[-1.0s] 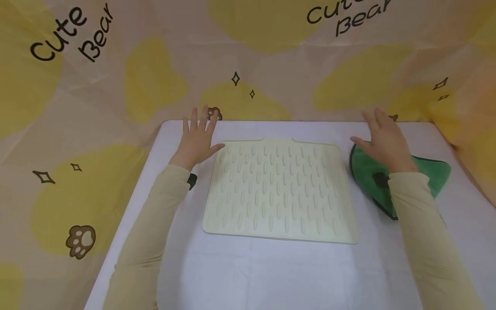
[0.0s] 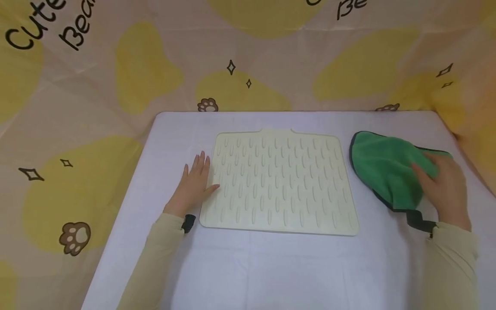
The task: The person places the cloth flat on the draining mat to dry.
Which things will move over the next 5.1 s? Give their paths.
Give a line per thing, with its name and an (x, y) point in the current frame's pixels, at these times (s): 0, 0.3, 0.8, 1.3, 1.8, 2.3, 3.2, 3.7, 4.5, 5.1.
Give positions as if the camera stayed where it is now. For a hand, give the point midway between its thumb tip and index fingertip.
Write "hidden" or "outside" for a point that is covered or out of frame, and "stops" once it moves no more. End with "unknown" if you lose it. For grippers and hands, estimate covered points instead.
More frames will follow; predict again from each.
green cloth with black trim: (395, 168) (395, 168) (395, 168) (394, 166) (394, 167) (391, 168) (380, 169) (368, 169) (340, 167) (316, 166)
right hand: (420, 159) (431, 168) (427, 174) (418, 180) (424, 170) (428, 159) (411, 150) (398, 145) (359, 140) (330, 137)

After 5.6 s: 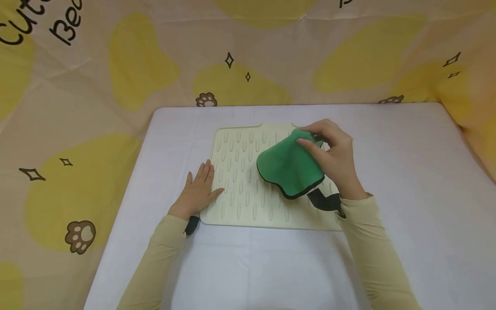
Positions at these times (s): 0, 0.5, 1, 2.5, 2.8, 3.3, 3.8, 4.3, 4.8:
green cloth with black trim: (292, 165) (279, 164) (282, 170) (285, 171) (285, 171) (286, 171) stops
right hand: (298, 135) (292, 127) (287, 140) (284, 161) (286, 159) (296, 153) (316, 149) (318, 154) (312, 162)

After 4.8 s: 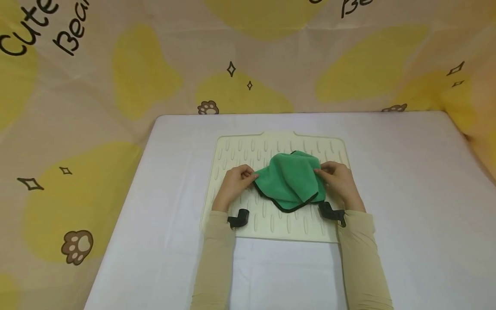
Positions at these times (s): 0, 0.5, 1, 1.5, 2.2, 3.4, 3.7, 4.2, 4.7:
green cloth with black trim: (291, 181) (288, 180) (288, 180) (287, 178) (286, 178) (283, 177) stops
left hand: (254, 177) (245, 171) (242, 167) (238, 164) (240, 166) (236, 164) (229, 162) (226, 160) (228, 166)
right hand: (315, 170) (316, 169) (320, 165) (320, 164) (317, 166) (315, 167) (322, 164) (328, 157) (336, 163)

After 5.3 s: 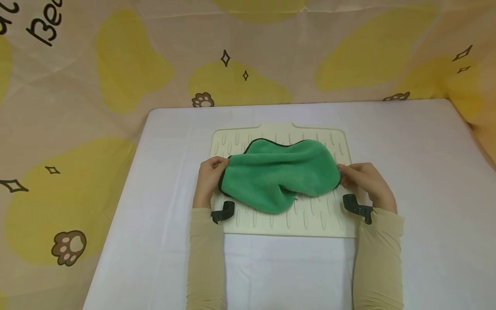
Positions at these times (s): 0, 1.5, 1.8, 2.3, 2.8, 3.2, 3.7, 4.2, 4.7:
green cloth with black trim: (279, 173) (275, 171) (276, 170) (270, 167) (270, 166) (268, 164) (271, 166) (268, 167) (266, 168)
left hand: (225, 162) (222, 155) (229, 153) (214, 146) (219, 149) (214, 142) (220, 150) (221, 168) (223, 181)
right hand: (338, 173) (322, 157) (324, 159) (321, 146) (317, 141) (318, 138) (318, 143) (313, 163) (306, 169)

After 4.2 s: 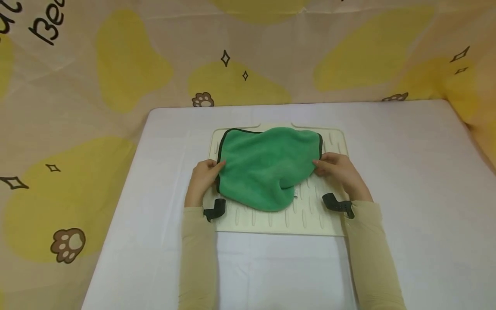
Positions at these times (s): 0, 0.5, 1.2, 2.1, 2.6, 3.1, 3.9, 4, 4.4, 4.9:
left hand: (220, 167) (223, 180) (221, 180) (221, 179) (221, 179) (221, 180) (213, 182) (213, 180) (215, 180) (219, 183)
right hand: (312, 163) (305, 169) (317, 164) (316, 178) (327, 175) (326, 178) (329, 183) (328, 181) (327, 180) (324, 187)

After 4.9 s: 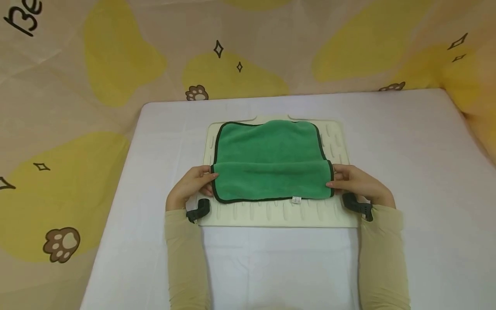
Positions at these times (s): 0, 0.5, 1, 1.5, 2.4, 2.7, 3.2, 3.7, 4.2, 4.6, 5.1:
left hand: (215, 179) (213, 185) (212, 194) (220, 198) (215, 186) (218, 156) (220, 131) (218, 128) (217, 129) (215, 138) (216, 180)
right hand: (322, 181) (325, 188) (331, 195) (332, 199) (332, 198) (325, 166) (314, 131) (316, 127) (316, 125) (315, 133) (325, 170)

